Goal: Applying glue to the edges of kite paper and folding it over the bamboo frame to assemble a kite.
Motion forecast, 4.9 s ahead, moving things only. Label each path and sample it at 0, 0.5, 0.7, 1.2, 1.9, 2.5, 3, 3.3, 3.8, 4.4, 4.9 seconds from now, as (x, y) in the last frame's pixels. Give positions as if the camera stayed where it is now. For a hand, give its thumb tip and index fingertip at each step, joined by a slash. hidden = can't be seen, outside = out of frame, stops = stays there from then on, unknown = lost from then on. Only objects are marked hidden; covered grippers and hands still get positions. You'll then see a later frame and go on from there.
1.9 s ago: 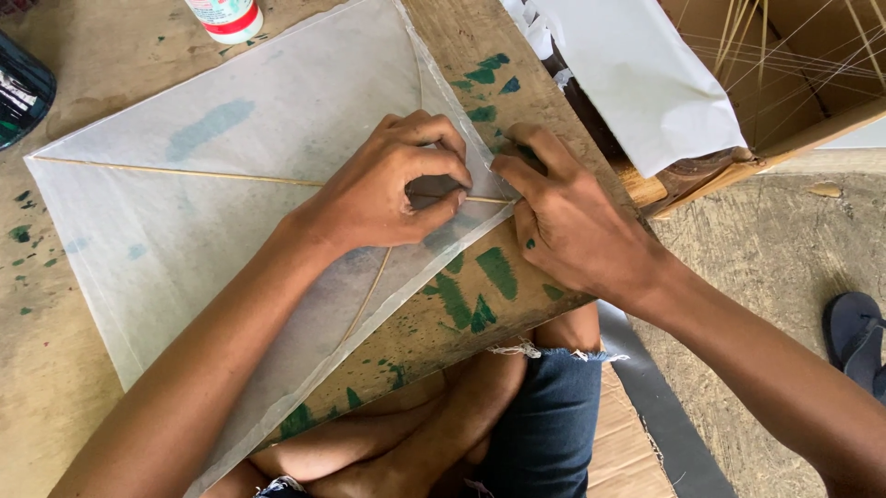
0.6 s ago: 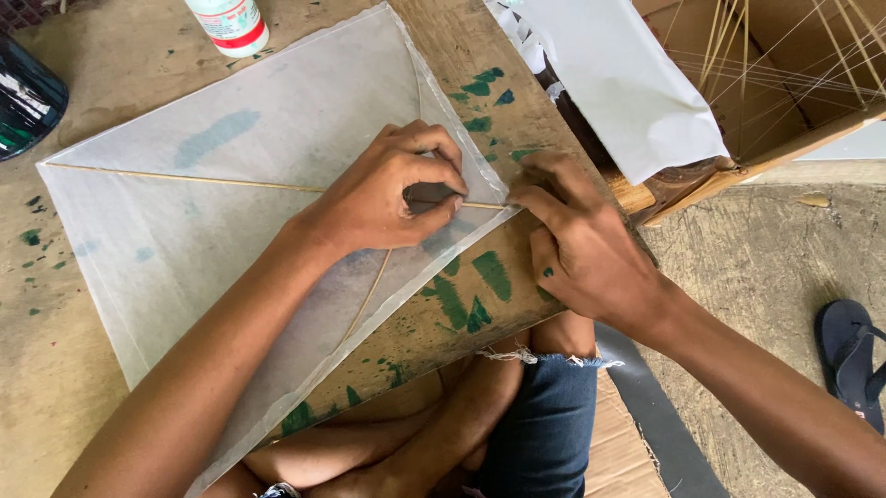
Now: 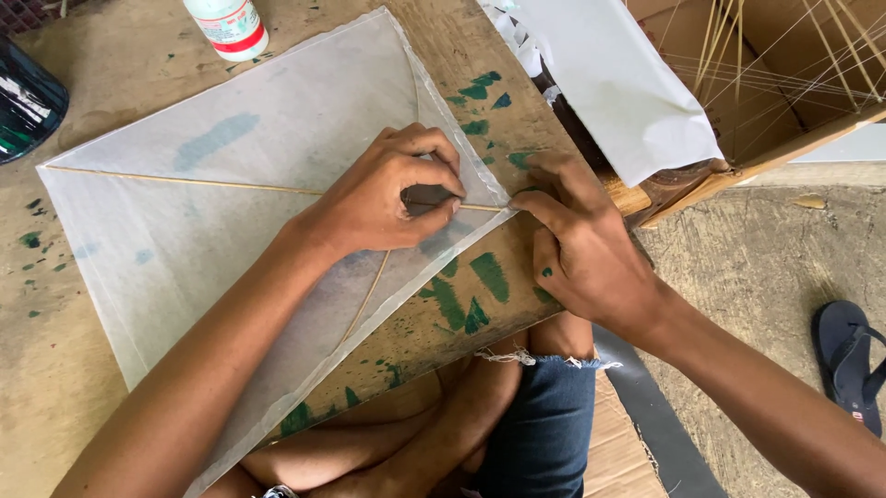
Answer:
translucent white paper kite with bamboo frame: (263, 208) (263, 208) (264, 207) (264, 208) (267, 216) (284, 221) (297, 219) (308, 213) (313, 212) stops
left hand: (455, 203)/(463, 201) (454, 203)/(462, 203) (455, 203)/(462, 205) (456, 207)/(462, 201) (449, 183)/(451, 185) (415, 156)/(393, 173) (358, 73)/(357, 79) (332, 41)/(324, 43) (335, 38)/(331, 34) (337, 38)/(339, 31) (334, 35)/(340, 31)
right hand: (552, 225)/(514, 211) (552, 221)/(515, 203) (547, 231)/(496, 192) (534, 239)/(488, 189) (529, 200)/(497, 144) (426, 79)/(407, 40) (405, 28)/outside (374, 13)/outside (382, 10)/outside (385, 17)/outside (371, 9)/outside

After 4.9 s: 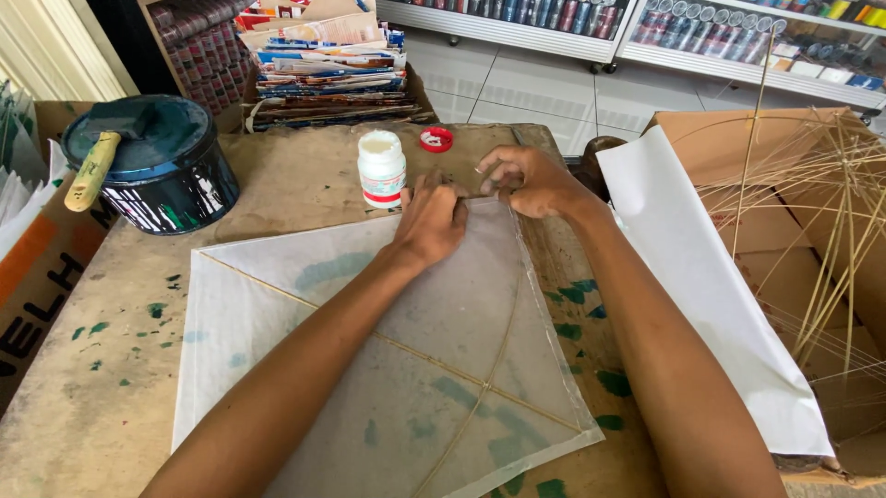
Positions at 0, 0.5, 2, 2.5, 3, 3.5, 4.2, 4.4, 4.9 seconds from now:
left hand: (464, 206)/(468, 201) (467, 202)/(462, 202) (470, 197)/(464, 203) (469, 197)/(465, 200) (468, 195)/(464, 203) stops
right hand: (502, 197)/(478, 172) (492, 202)/(475, 175) (489, 199)/(477, 155) (489, 198)/(478, 154) (487, 195)/(475, 154) (489, 195)/(475, 152) (489, 189)/(476, 150) (491, 189)/(478, 148) (499, 189)/(487, 160)

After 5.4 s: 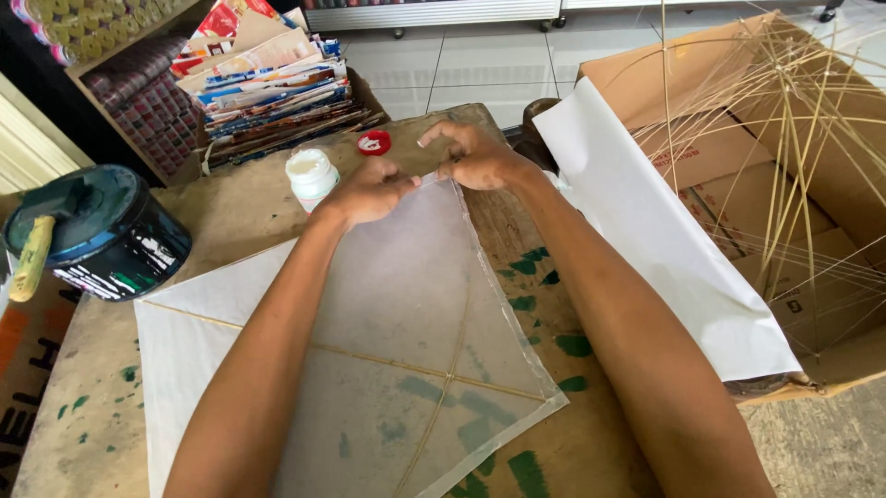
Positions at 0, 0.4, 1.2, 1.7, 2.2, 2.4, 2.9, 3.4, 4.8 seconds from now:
translucent white paper kite with bamboo frame: (353, 356) (354, 357) (356, 358) (356, 364) (350, 379) (347, 378) (344, 377) (350, 381) (357, 375)
white glue bottle with red-striped label: (314, 181) (314, 181) (314, 181) (314, 181) (314, 181) (314, 181) (314, 181) (316, 188) (316, 157)
left hand: (412, 183)/(410, 194) (413, 185)/(413, 196) (416, 178)/(399, 192) (398, 193)/(397, 196) (379, 204)/(380, 207) (375, 215)/(375, 216) (364, 227)/(361, 221) (312, 216)/(282, 192) (369, 190)/(376, 184)
right hand: (441, 175)/(422, 145) (441, 173)/(423, 144) (438, 172)/(418, 141) (434, 187)/(425, 131) (418, 194)/(402, 137) (414, 199)/(399, 143) (414, 204)/(403, 150) (356, 214)/(357, 132) (385, 193)/(391, 147)

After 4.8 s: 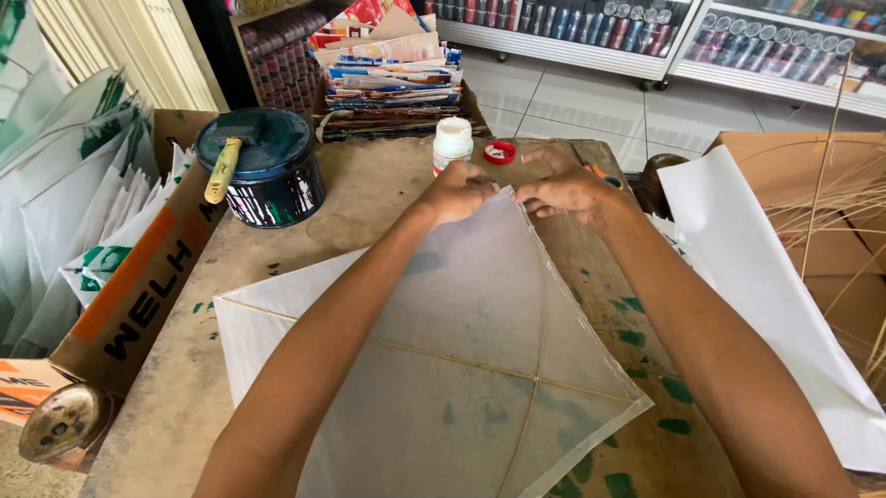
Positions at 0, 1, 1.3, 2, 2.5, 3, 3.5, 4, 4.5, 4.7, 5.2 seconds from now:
translucent white paper kite with bamboo frame: (438, 357) (414, 383) (414, 381) (492, 386) (493, 381) (473, 386) (471, 380) (475, 371) (471, 360) stops
left hand: (494, 193)/(499, 189) (427, 217)/(422, 199) (404, 212)/(400, 195) (372, 232)/(368, 213) (350, 249)/(341, 218) (343, 263)/(338, 224) (327, 270)/(337, 231) (315, 264)/(323, 233) (310, 261)/(318, 236) (313, 266)/(318, 236) (321, 271)/(319, 233)
right hand: (514, 199)/(525, 159) (441, 231)/(439, 177) (435, 237)/(427, 186) (435, 240)/(413, 191) (396, 260)/(375, 210) (384, 261)/(362, 211) (353, 274)/(335, 217) (343, 266)/(324, 216) (342, 266)/(323, 217) stops

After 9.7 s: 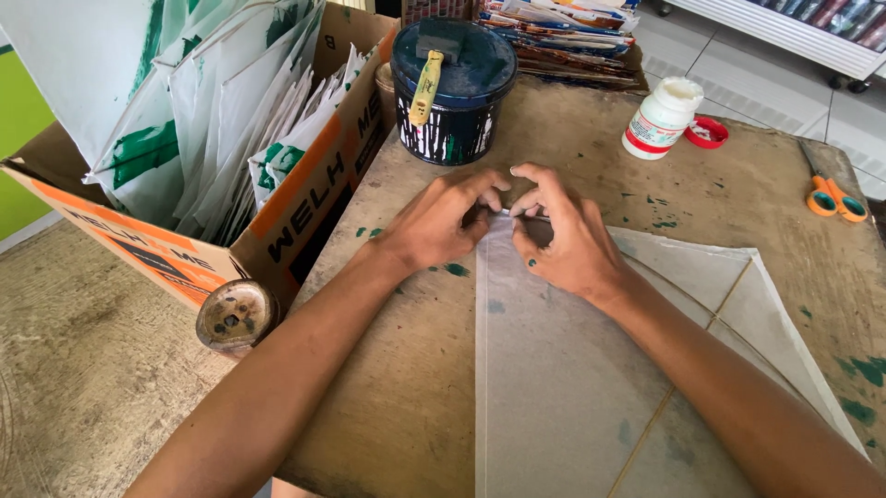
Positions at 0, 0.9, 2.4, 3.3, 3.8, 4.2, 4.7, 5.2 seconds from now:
translucent white paper kite with bamboo frame: (645, 380) (647, 381) (646, 381) (640, 394) stops
left hand: (486, 218)/(503, 203) (465, 211)/(497, 186) (466, 209)/(493, 196) (518, 238)/(525, 214) (559, 232)/(561, 218) (554, 228)/(564, 209) stops
right hand: (519, 227)/(515, 174) (518, 229)/(514, 171) (524, 228)/(512, 171) (592, 203)/(588, 134) (593, 243)/(603, 179) (581, 240)/(585, 185) (580, 235)/(585, 184) (597, 232)/(605, 172)

